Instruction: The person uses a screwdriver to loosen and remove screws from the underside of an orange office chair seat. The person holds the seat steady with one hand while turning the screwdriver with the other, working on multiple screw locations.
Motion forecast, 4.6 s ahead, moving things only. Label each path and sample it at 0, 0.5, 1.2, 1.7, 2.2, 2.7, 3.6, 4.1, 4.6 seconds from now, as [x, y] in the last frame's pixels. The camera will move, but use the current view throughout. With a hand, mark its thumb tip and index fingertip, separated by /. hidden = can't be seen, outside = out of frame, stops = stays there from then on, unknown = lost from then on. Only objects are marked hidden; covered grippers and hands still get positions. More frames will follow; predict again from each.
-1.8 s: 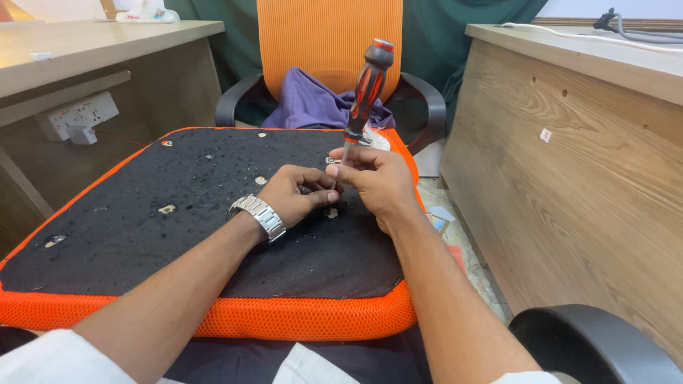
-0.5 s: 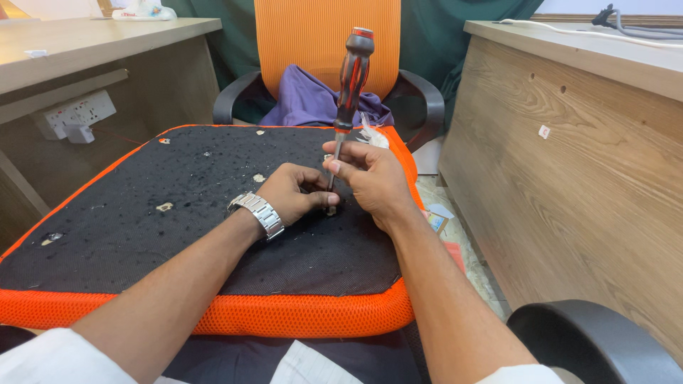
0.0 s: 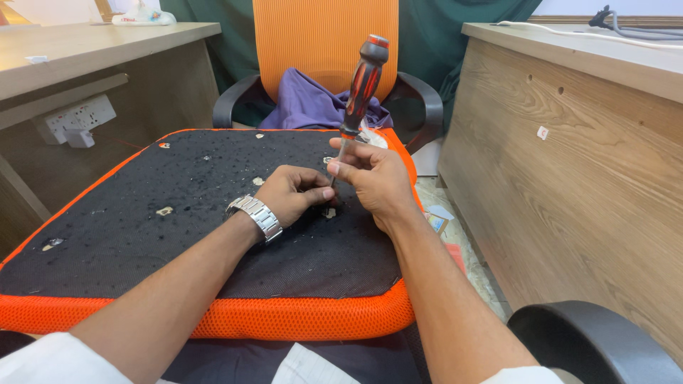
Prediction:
red and black screwdriver: [353, 119] [353, 116] [321, 112] [286, 122] [306, 117] [354, 114] [342, 110] [364, 120] [353, 113]
left hand: [331, 193]/[335, 195] [333, 193]/[330, 192] [330, 196]/[332, 194] [331, 193]/[329, 195] [333, 195]/[330, 194] [333, 199]/[338, 187] [332, 201]/[339, 181] [332, 201]/[336, 196] [333, 200]/[338, 198]
right hand: [328, 164]/[330, 145] [327, 131]/[333, 122] [336, 113]/[329, 109] [300, 141]/[309, 111] [297, 136]/[309, 108] [353, 114]/[347, 102] [340, 115]/[342, 97] [343, 121]/[350, 107] [348, 118]/[348, 104]

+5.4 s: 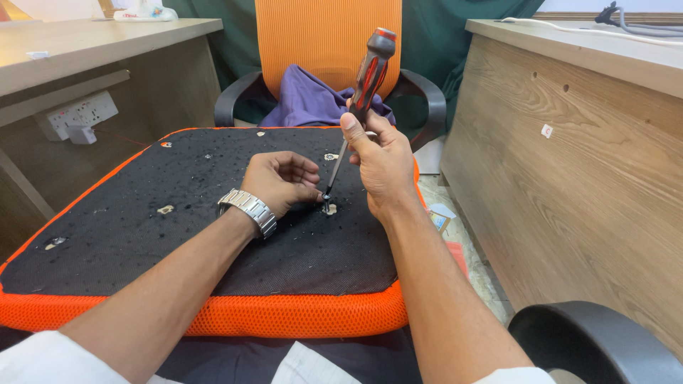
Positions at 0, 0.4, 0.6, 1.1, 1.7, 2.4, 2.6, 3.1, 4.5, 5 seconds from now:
red and black screwdriver: [357, 111] [359, 112] [359, 112] [359, 109] [355, 109] [320, 107] [336, 104] [349, 106] [364, 109] [375, 122]
left hand: [317, 195]/[314, 174] [318, 192]/[317, 175] [320, 192]/[320, 175] [328, 197]/[333, 179] [330, 200]/[329, 189] [330, 198]/[331, 194] [332, 194]/[330, 192] [330, 199]/[327, 195] [332, 200]/[333, 190] [334, 201]/[335, 192]
right hand: [345, 117]/[343, 107] [346, 118]/[340, 115] [348, 117]/[342, 114] [347, 112]/[345, 99] [341, 110]/[343, 101] [311, 121]/[318, 109] [329, 110]/[330, 94] [341, 118]/[348, 93] [347, 102]/[351, 94] [358, 110]/[368, 100]

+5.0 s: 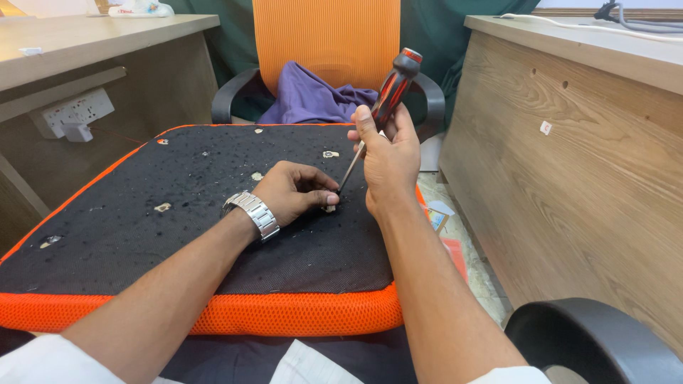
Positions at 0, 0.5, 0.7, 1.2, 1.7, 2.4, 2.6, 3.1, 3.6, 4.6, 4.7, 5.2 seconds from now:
red and black screwdriver: [377, 119] [378, 113] [380, 109] [342, 102] [362, 106] [353, 106] [359, 107] [359, 105] [348, 115] [373, 111] [372, 109] [365, 108]
small metal screw: hidden hidden hidden hidden hidden hidden hidden hidden [345, 204] [329, 194] stops
right hand: [361, 107]/[370, 98] [364, 103]/[376, 85] [365, 96]/[375, 82] [325, 103]/[334, 79] [339, 113]/[352, 94] [344, 116]/[347, 95] [341, 116]/[347, 98] [343, 112]/[360, 85] [347, 122]/[357, 88] [359, 110]/[388, 78] [357, 110]/[383, 76] [350, 111]/[355, 93]

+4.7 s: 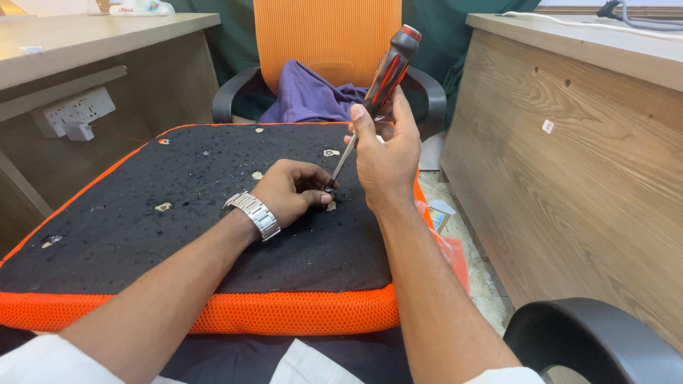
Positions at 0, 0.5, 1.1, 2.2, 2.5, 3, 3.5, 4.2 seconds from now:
red and black screwdriver: [370, 107] [363, 106] [354, 103] [352, 103] [361, 108] [357, 106] [365, 111] [366, 109]
right hand: [355, 107]/[382, 74] [348, 109]/[354, 91] [339, 113]/[352, 88] [341, 111]/[346, 91] [336, 115]/[348, 96] [337, 116]/[347, 106] [338, 116]/[355, 100] [349, 112]/[347, 112]

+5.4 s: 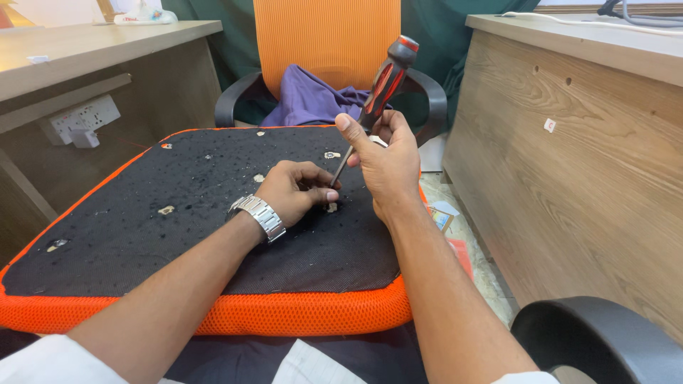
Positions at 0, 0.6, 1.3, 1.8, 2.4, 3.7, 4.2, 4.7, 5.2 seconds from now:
red and black screwdriver: [369, 116] [358, 111] [353, 115] [344, 114] [356, 117] [354, 117] [355, 120] [358, 120] [360, 123]
left hand: [334, 196]/[336, 187] [337, 185]/[339, 185] [339, 177]/[347, 181] [338, 177]/[343, 182] [340, 194]/[335, 186] [337, 187]/[339, 191] stops
right hand: [344, 120]/[361, 121] [337, 121]/[351, 110] [350, 121]/[339, 111] [352, 119]/[335, 114] [341, 126]/[343, 126] [353, 126]/[342, 114] [364, 120]/[345, 114] [360, 122]/[349, 113] [375, 110]/[349, 114]

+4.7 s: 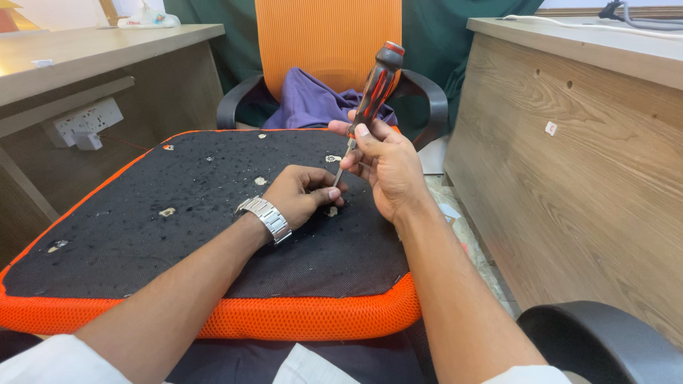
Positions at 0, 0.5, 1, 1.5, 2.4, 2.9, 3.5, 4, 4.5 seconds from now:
left hand: [340, 192]/[346, 189] [338, 191]/[345, 192] [340, 189]/[346, 192] [340, 189]/[346, 191] [340, 192]/[340, 196] [341, 195]/[335, 194] [339, 203]/[336, 192] [313, 195]/[315, 177] [320, 192]/[321, 177]
right hand: [363, 124]/[352, 115] [378, 111]/[352, 116] [361, 120]/[350, 121] [372, 119]/[354, 116] [348, 128]/[354, 138] [340, 130]/[348, 132] [340, 134]/[353, 128] [349, 124]/[344, 135] [348, 123]/[343, 136]

